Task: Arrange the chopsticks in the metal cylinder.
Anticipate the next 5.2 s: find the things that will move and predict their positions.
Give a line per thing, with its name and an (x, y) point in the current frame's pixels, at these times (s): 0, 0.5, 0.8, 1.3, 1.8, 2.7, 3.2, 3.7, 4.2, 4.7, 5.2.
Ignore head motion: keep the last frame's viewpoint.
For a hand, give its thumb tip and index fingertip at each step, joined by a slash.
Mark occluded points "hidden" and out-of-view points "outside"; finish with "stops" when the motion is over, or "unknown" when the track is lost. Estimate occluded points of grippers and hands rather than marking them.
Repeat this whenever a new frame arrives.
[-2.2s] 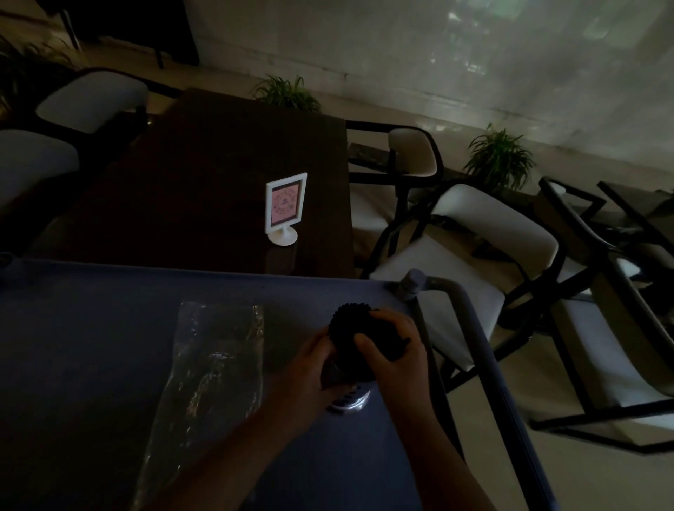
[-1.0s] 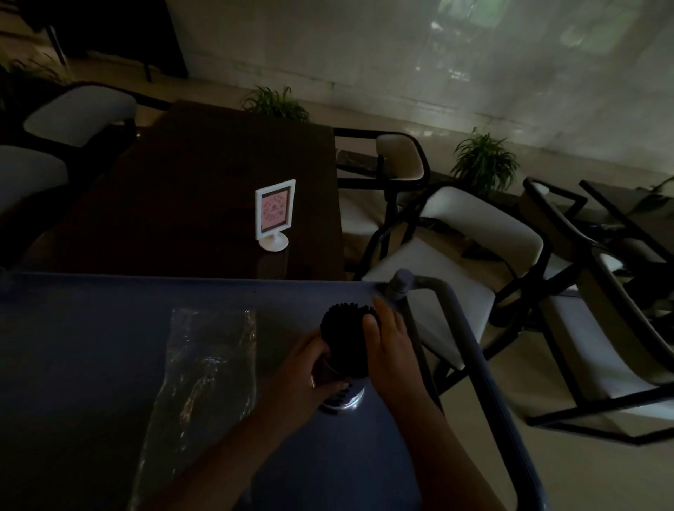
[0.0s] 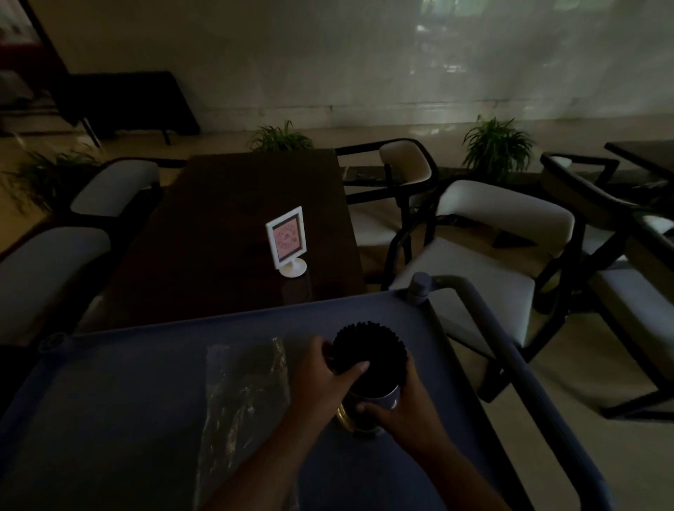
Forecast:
bundle of black chopsticks: (353, 353) (348, 357) (347, 350) (326, 313) (298, 318) (349, 348) (388, 361) (414, 369) (415, 363) (408, 357) (383, 371)
left hand: (367, 362)/(343, 344) (366, 357)/(365, 340) (364, 339)/(360, 328) (330, 277)/(327, 260) (263, 270)/(265, 275) (305, 316)/(304, 309) (287, 332)/(297, 324) (321, 371)/(305, 338) (371, 414)/(355, 351) (377, 417)/(358, 355) (383, 422)/(363, 361)
right hand: (355, 410)/(383, 343) (355, 406)/(378, 346) (356, 408)/(378, 347) (357, 408)/(379, 346) (357, 416)/(377, 347) (410, 312)/(393, 301) (460, 319)/(454, 328) (457, 337)/(457, 340) (443, 330)/(438, 331) (424, 319)/(419, 327) (362, 361)/(371, 347)

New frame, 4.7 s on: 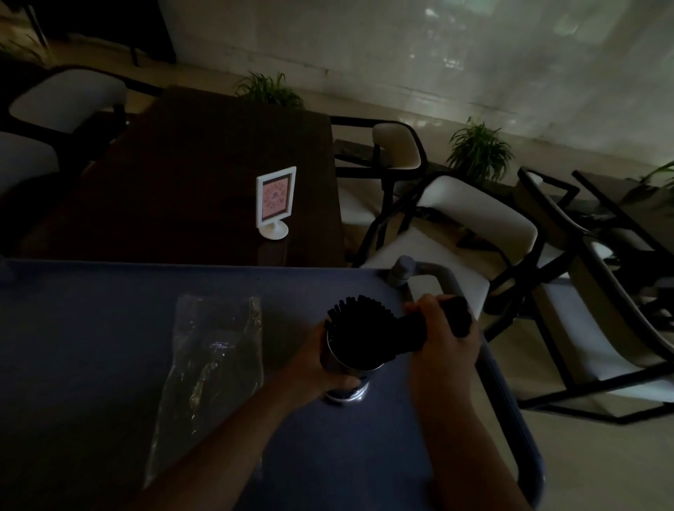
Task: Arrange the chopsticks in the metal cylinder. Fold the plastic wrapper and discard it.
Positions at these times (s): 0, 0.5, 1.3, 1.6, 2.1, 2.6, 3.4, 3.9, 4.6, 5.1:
bundle of black chopsticks: (405, 332) (374, 342) (356, 344) (349, 344) (349, 332) (359, 324) (362, 329) stops
left hand: (355, 385)/(342, 325) (361, 390)/(349, 330) (358, 406)/(332, 347) (339, 393)/(322, 324) (337, 361)/(341, 323) (348, 351)/(342, 311) (228, 391)/(235, 380) (159, 380)/(164, 376) (170, 375)/(143, 352) (176, 380)/(171, 385)
right hand: (427, 298)/(421, 305) (353, 330)/(365, 318) (379, 313)/(362, 319) (368, 371)/(371, 338) (347, 358)/(344, 329) (357, 350)/(359, 317) (314, 408)/(308, 414) (251, 379)/(242, 382) (261, 371)/(271, 366) (264, 377)/(267, 378)

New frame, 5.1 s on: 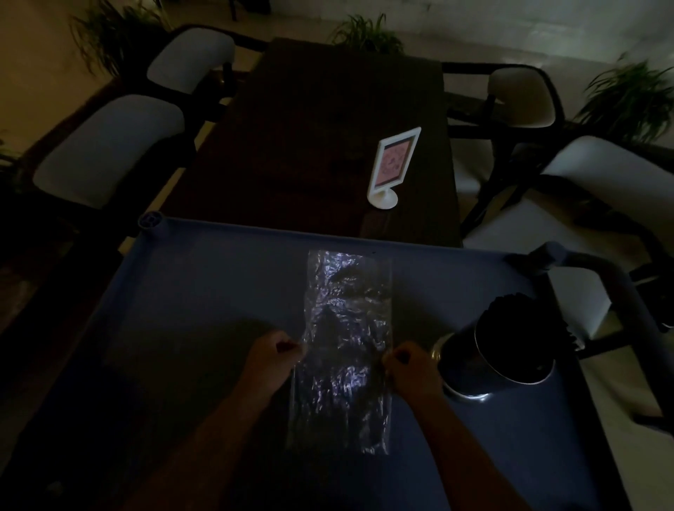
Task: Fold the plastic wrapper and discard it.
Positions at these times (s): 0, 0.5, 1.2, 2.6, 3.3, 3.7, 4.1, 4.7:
clear plastic wrapper: (344, 350) (347, 360) (356, 333) (361, 373) (358, 374) (360, 371) (363, 362) (355, 353)
left hand: (306, 347)/(301, 351) (297, 356)/(301, 360) (283, 338)/(297, 334) (280, 314)/(261, 265) (297, 330)/(315, 336) (287, 337)/(316, 320) (286, 329)/(298, 348) (313, 370)/(318, 336)
right hand: (385, 357)/(389, 359) (393, 362)/(391, 367) (422, 338)/(408, 330) (410, 333)/(398, 335) (421, 341)/(401, 329) (438, 336)/(415, 323) (444, 346)/(438, 355) (401, 349)/(402, 314)

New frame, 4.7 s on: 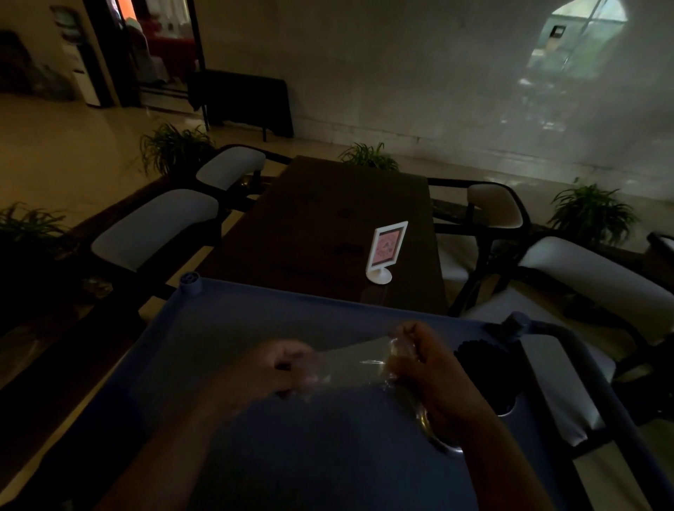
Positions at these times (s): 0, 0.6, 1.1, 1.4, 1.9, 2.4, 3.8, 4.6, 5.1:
clear plastic wrapper: (351, 367) (359, 376) (364, 365) (359, 369) (366, 370) (366, 364) (361, 366) (347, 337) (284, 385)
left hand: (319, 377)/(324, 355) (352, 375)/(353, 356) (354, 354)/(352, 334) (351, 358)/(363, 335) (353, 357)/(358, 343) (344, 357)/(350, 338) (342, 326)/(346, 336) (335, 356)/(316, 310) (272, 418)/(273, 396)
right hand: (385, 364)/(387, 339) (392, 321)/(392, 301) (371, 354)/(356, 352) (366, 364)/(359, 364) (372, 367)/(371, 371) (377, 364)/(373, 358) (399, 348)/(400, 343) (321, 364)/(312, 346) (288, 405)/(286, 397)

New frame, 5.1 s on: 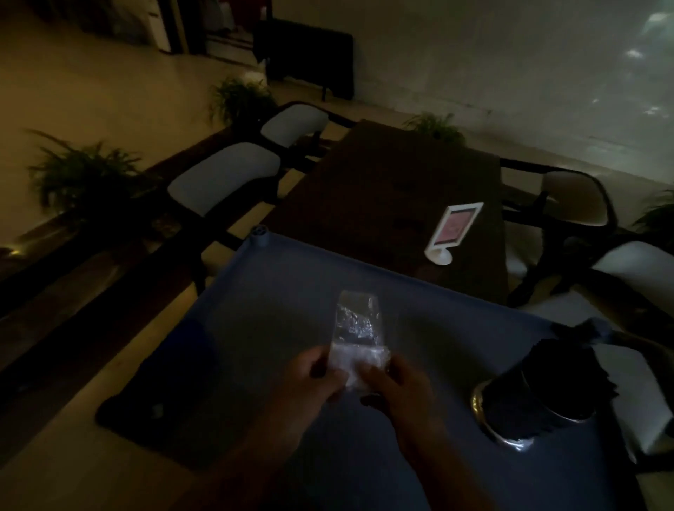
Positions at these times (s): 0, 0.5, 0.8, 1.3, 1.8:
clear plastic wrapper: (358, 346) outside outside outside outside
left hand: (345, 373)/(346, 354) outside outside outside outside
right hand: (361, 365)/(358, 358) outside outside outside outside

